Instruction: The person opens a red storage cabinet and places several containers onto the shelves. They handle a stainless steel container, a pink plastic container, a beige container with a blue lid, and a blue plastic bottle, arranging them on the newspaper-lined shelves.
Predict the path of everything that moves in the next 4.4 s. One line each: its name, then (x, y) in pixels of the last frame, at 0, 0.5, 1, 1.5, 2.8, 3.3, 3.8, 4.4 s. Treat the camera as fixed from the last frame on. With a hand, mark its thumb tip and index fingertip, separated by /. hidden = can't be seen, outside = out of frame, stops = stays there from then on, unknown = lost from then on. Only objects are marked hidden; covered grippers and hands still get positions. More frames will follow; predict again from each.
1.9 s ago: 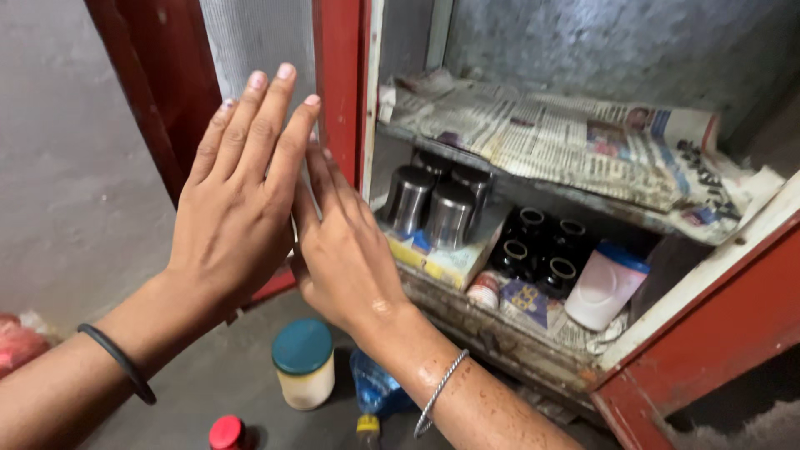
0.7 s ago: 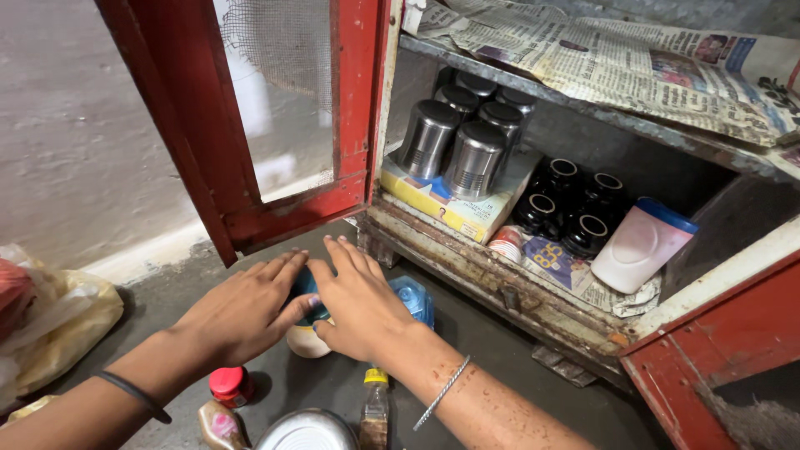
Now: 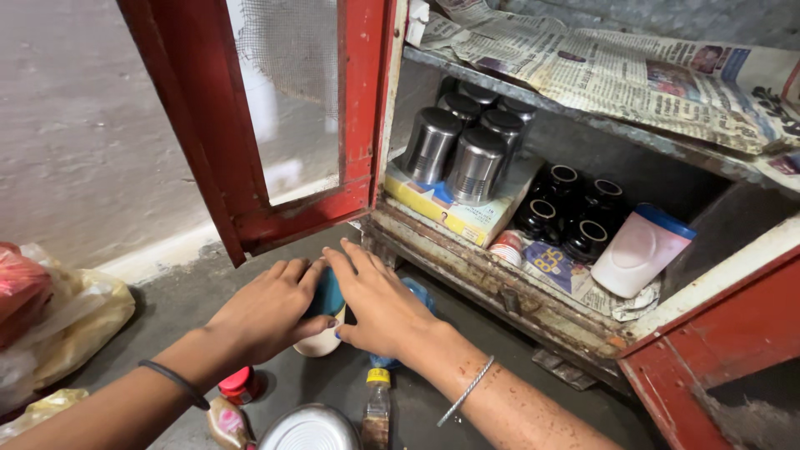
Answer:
beige jar with teal lid: (322, 312) (326, 260) (314, 186) (329, 40) hidden hidden hidden hidden
left hand: (330, 324)/(320, 255) (334, 273)/(318, 186) (351, 202)/(302, 75) (342, 159)/outside outside unknown
right hand: (341, 333)/(331, 247) (317, 300)/(361, 186) (306, 228)/(357, 96) (320, 64)/outside unknown

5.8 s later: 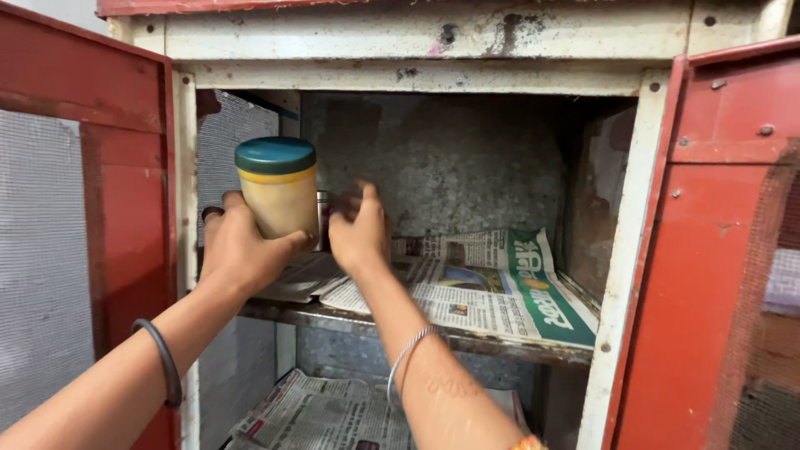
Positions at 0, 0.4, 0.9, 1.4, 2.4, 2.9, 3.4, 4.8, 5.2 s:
beige jar with teal lid: (279, 195) (278, 209) (282, 216) (288, 221) stops
left hand: (304, 240)/(243, 206) (306, 243)/(256, 220) (307, 242)/(271, 234) (307, 253)/(273, 239) (297, 251)/(273, 239) (298, 254)/(270, 239) (301, 248)/(274, 237) (282, 238)/(285, 231) (273, 272)/(278, 249)
right hand: (338, 209)/(348, 178) (330, 241)/(335, 210) (322, 248)/(343, 226) (313, 256)/(338, 227) (307, 261)/(330, 236) (302, 267)/(323, 235) (296, 264)/(311, 251) (294, 239)/(303, 243) (285, 268)/(299, 260)

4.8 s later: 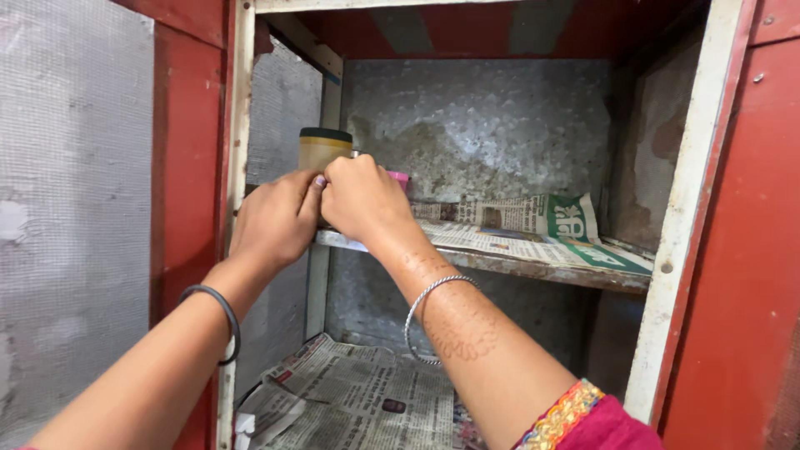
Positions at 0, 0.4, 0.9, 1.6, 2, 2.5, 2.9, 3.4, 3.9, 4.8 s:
left hand: (318, 179)/(320, 177) (309, 209)/(315, 189) (271, 280)/(291, 212) (232, 387)/(252, 300) outside/(232, 386) outside outside outside outside outside
right hand: (330, 184)/(339, 190) (321, 211)/(334, 205) (304, 265)/(307, 208) (284, 417)/(287, 338) outside outside outside outside outside outside

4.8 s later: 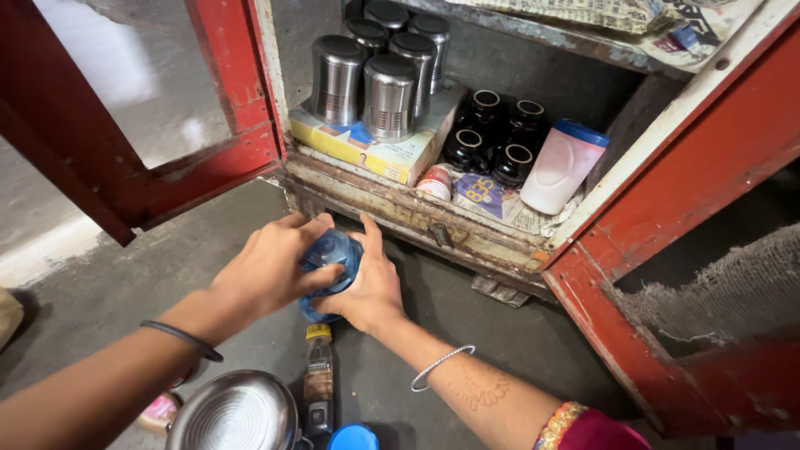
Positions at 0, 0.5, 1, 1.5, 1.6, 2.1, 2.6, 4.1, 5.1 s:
blue translucent plastic jar: (330, 271) (332, 275) (332, 276) (331, 276) (331, 277) (331, 277) (327, 238) outside hidden
left hand: (335, 277)/(327, 232) (336, 276)/(324, 230) (318, 281)/(316, 221) (293, 306)/(292, 248) (298, 307)/(294, 250) (315, 304)/(294, 256) (303, 269)/(278, 221) outside outside
right hand: (311, 306)/(366, 213) (320, 308)/(363, 218) (326, 313)/(351, 231) (334, 327)/(357, 263) (335, 326)/(358, 265) (336, 313)/(357, 264) (336, 277)/(343, 216) (238, 10)/outside unknown

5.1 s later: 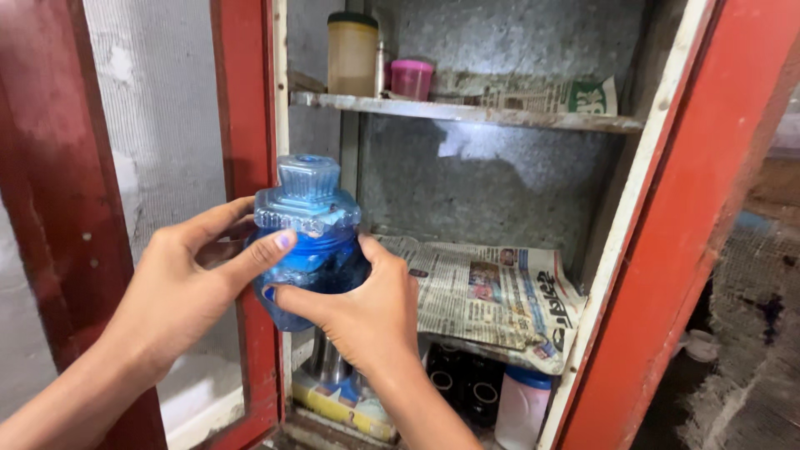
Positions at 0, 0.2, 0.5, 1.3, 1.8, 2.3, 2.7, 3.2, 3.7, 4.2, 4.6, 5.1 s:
blue translucent plastic jar: (309, 245) (324, 222) (328, 211) (347, 156) (337, 74) outside outside outside (413, 29) (395, 41) (394, 45) (402, 46)
left hand: (281, 244)/(267, 208) (274, 247)/(282, 189) (314, 287)/(275, 190) (353, 216)/(290, 134) (367, 106)/(315, 71) (409, 17)/outside outside (426, 36)/outside (423, 66)/(381, 38) (411, 77)/(380, 71) (408, 86)/(366, 58) (428, 71)/(359, 42)
right hand: (278, 291)/(311, 247) (294, 261)/(333, 223) (301, 252)/(341, 214) (338, 194)/(386, 150) (395, 130)/(414, 99) (413, 50)/(438, 23) (442, 14)/(440, 8) (447, 27)/(455, 12) (443, 55)/(452, 46) (435, 61)/(439, 54) (430, 67)/(431, 64) (430, 68)/(430, 66)

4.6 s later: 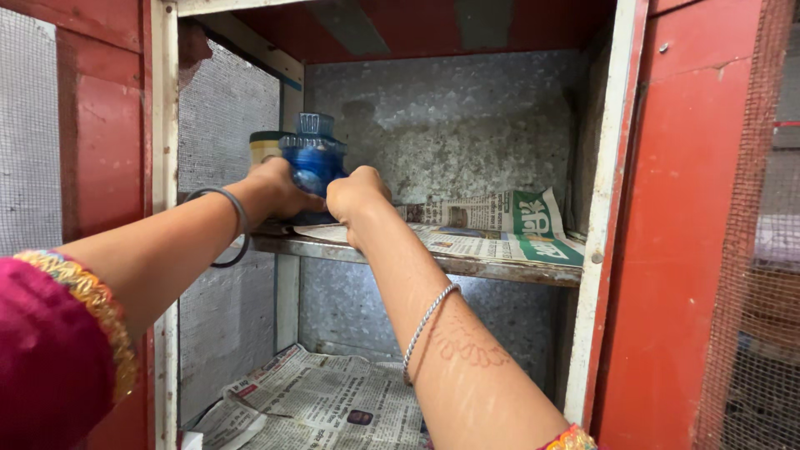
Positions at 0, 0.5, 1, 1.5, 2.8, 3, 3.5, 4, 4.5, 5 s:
left hand: (327, 210)/(285, 182) (342, 198)/(273, 169) (341, 206)/(281, 171) (342, 209)/(278, 164) (294, 185)/(262, 155) (276, 183)/(239, 164) (241, 215)/(206, 162) (144, 336)/(117, 247) outside outside
right hand: (340, 198)/(345, 191) (339, 199)/(343, 194) (339, 200)/(340, 196) (337, 198)/(339, 195) (305, 194)/(304, 185) (295, 200)/(293, 189) (258, 227)/(261, 189) (182, 370)/(159, 300) outside outside

